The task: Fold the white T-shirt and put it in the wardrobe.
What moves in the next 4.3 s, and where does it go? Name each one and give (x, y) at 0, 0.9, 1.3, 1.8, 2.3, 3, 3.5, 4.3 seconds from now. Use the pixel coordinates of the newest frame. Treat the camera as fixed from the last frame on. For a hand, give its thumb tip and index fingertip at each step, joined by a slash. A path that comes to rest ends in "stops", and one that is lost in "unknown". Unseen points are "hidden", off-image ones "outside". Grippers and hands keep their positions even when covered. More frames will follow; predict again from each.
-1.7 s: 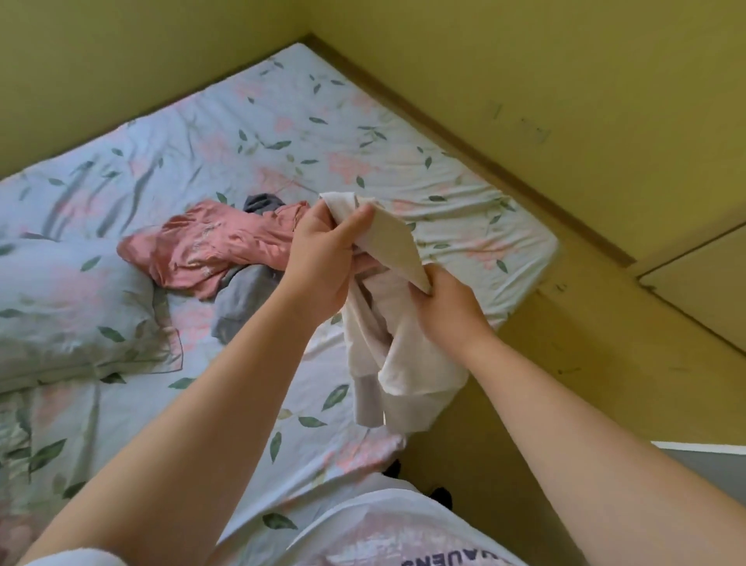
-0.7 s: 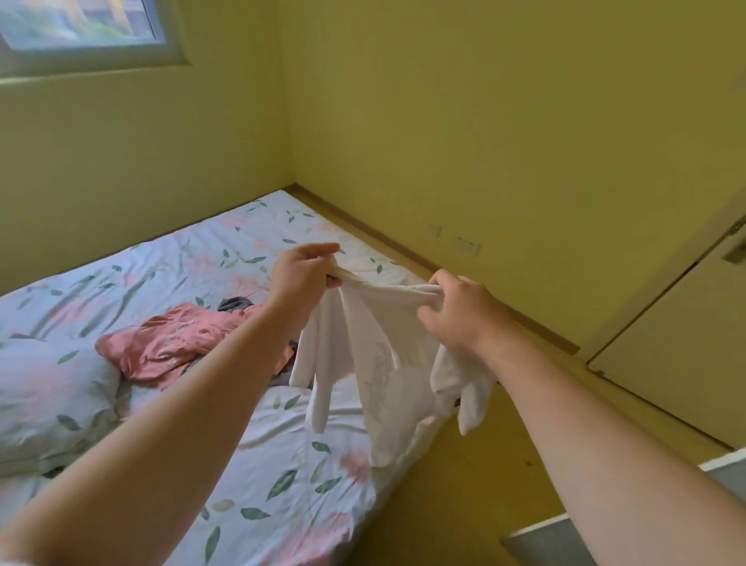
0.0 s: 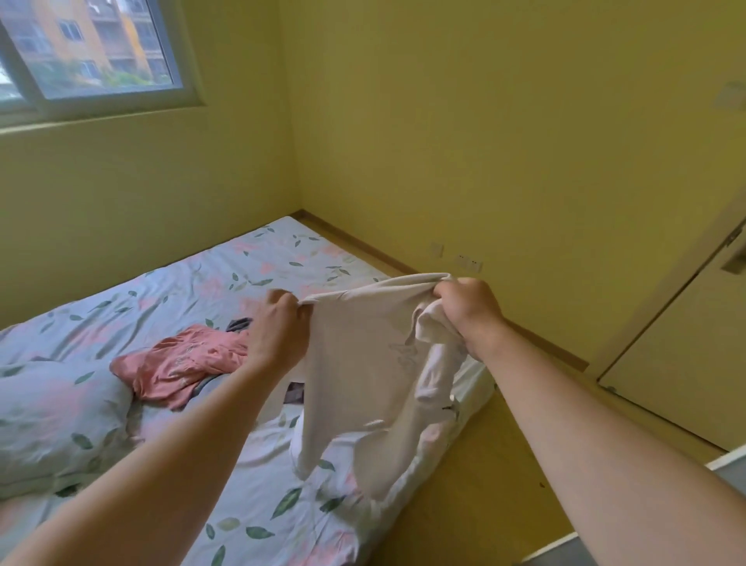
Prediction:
white T-shirt: (371, 368) (374, 379) (331, 435) (357, 399) (384, 411) (359, 395) (350, 396) (371, 353)
left hand: (303, 299)/(297, 315) (371, 368)/(361, 371) (372, 308)/(365, 315) (346, 306)/(327, 268) (380, 343)/(369, 332) (353, 289)/(343, 307) (344, 375)/(350, 368) (348, 272)/(354, 270)
right hand: (440, 292)/(432, 302) (402, 268)/(445, 236) (383, 400)/(356, 350) (376, 333)/(391, 351) (377, 331)/(401, 343) (410, 360)/(405, 363) (369, 359)/(391, 364) (462, 311)/(459, 310)

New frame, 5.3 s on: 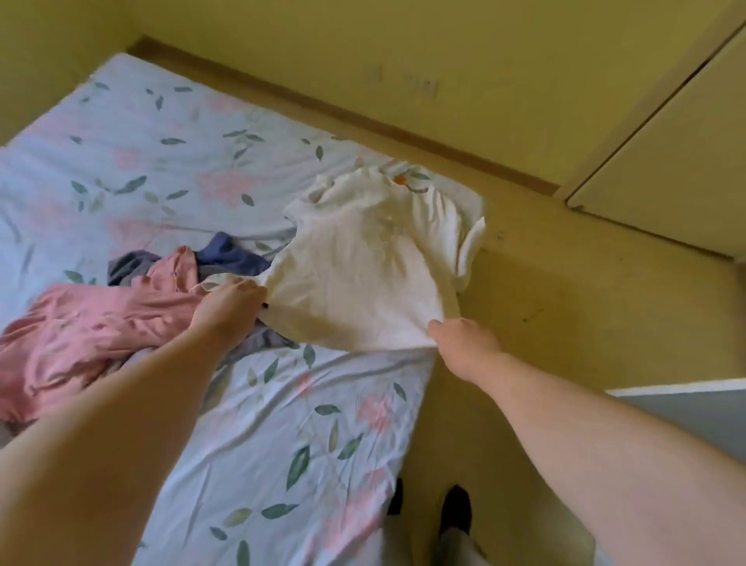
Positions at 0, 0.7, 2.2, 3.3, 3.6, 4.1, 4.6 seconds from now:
white T-shirt: (367, 266) (340, 346) (363, 293) (389, 279) (371, 291) (348, 306) (346, 304)
left hand: (248, 307)/(255, 303) (218, 447)/(220, 440) (442, 286)/(444, 270) (454, 270)/(460, 280) (392, 277)/(412, 294) (446, 318)/(411, 300) (408, 310)/(412, 318)
right hand: (451, 337)/(441, 337) (401, 482)/(397, 487) (476, 269)/(471, 252) (474, 263)/(469, 265) (420, 260)/(412, 263) (446, 259)/(433, 248) (455, 256)/(451, 249)

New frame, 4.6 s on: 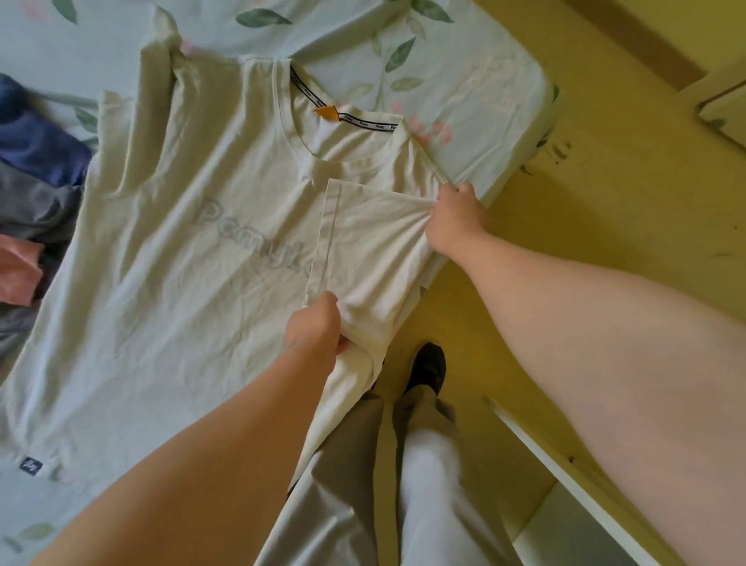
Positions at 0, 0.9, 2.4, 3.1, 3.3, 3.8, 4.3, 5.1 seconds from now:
white T-shirt: (210, 280) (236, 291) (213, 301) (223, 306) (226, 304) (236, 295) (238, 300) (230, 295)
left hand: (329, 302)/(335, 314) (93, 130)/(72, 132) (179, 216)/(179, 251) (194, 228)/(166, 242) (233, 232)/(207, 236) (210, 274)/(214, 262) (211, 284)/(207, 283) (150, 235)/(161, 253)
right hand: (445, 214)/(445, 196) (275, 206)/(263, 188) (227, 77)/(239, 133) (260, 136)/(266, 124) (203, 165)/(208, 142) (293, 185)/(290, 191) (313, 211)/(305, 204) (226, 117)/(258, 127)

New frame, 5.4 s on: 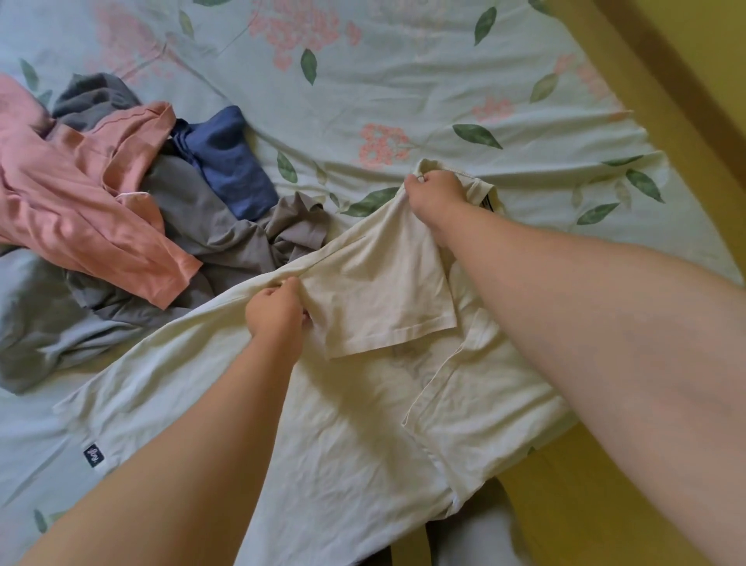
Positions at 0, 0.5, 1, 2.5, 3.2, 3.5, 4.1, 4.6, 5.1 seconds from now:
white T-shirt: (344, 373) (344, 363) (351, 367) (398, 368) (468, 316) (528, 277) (442, 358) (410, 340) (403, 341)
left hand: (293, 281)/(296, 290) (314, 270)/(305, 272) (350, 309)/(340, 302) (416, 210)/(433, 182) (496, 95)/(491, 97) (580, 8)/(577, 20) (335, 241)/(348, 233) (259, 329)/(280, 304) (298, 360)/(298, 349)
right hand: (411, 174)/(410, 187) (402, 166)/(412, 164) (420, 255)/(418, 240) (547, 380)/(561, 369) (693, 290)/(674, 283) outside (454, 478)/(440, 452) (403, 539)/(385, 496) (377, 474)/(389, 458)

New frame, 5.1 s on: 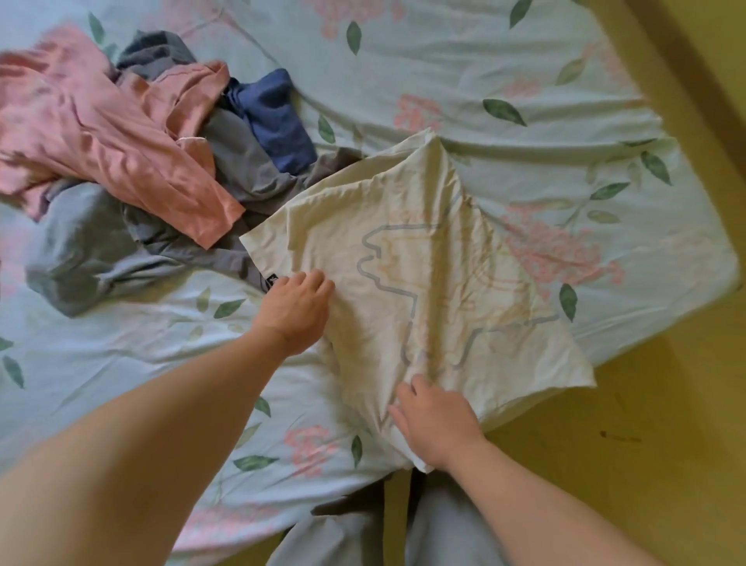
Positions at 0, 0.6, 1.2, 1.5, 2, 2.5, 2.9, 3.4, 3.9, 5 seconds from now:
white T-shirt: (420, 292) (436, 311) (447, 314) (457, 298) (496, 267) (480, 252) (482, 245) (496, 248) (589, 317) (482, 267)
left hand: (324, 302)/(324, 294) (432, 156)/(422, 148) (427, 135)/(418, 134) (412, 111)/(402, 111) (484, 83)/(455, 64) (502, 217)/(485, 179) (554, 381)/(537, 330) (552, 374)/(537, 323) (677, 457)/(700, 438) (378, 269)/(383, 269)
right hand: (389, 404)/(400, 394) (561, 319)/(571, 319) (560, 315)/(563, 335) (585, 293)/(587, 315) (637, 232)/(643, 260) (641, 251)/(641, 272) (631, 280)/(626, 294) (651, 258)/(661, 268) outside (517, 127)/(528, 144)

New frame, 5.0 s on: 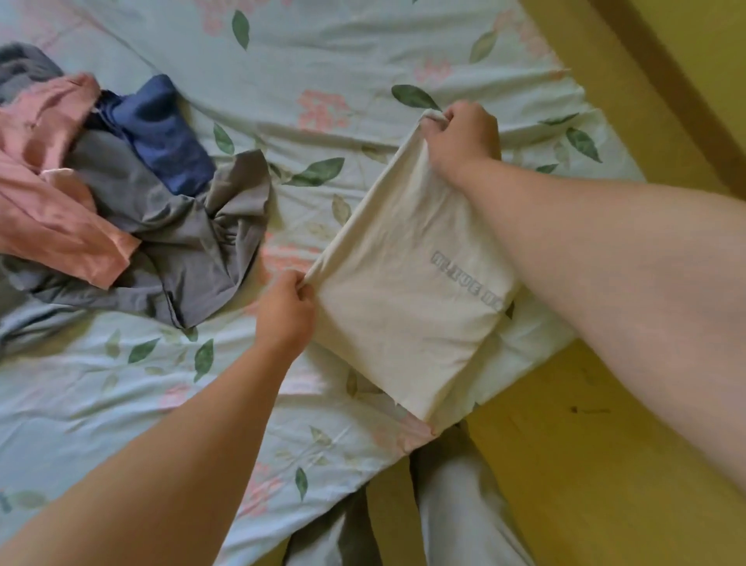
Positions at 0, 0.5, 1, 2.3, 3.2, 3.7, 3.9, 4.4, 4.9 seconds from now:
white T-shirt: (410, 274) (415, 271) (420, 268) (429, 267) (440, 248) (434, 262) (436, 264) (421, 281) (431, 276)
left hand: (300, 289)/(307, 288) (291, 291)/(286, 277) (437, 253)/(415, 211) (423, 130)/(422, 135) (305, 275)/(299, 284) (289, 299)/(285, 300) (327, 255)/(315, 241) (457, 149)/(472, 145) (450, 158)/(465, 138)
right hand: (428, 116)/(442, 134) (484, 179)/(506, 177) (493, 173)/(519, 185) (548, 207)/(559, 228) (389, 375)/(388, 363) (376, 376)/(381, 363) (395, 328)/(409, 334) (543, 216)/(551, 214) (559, 238)/(552, 229)

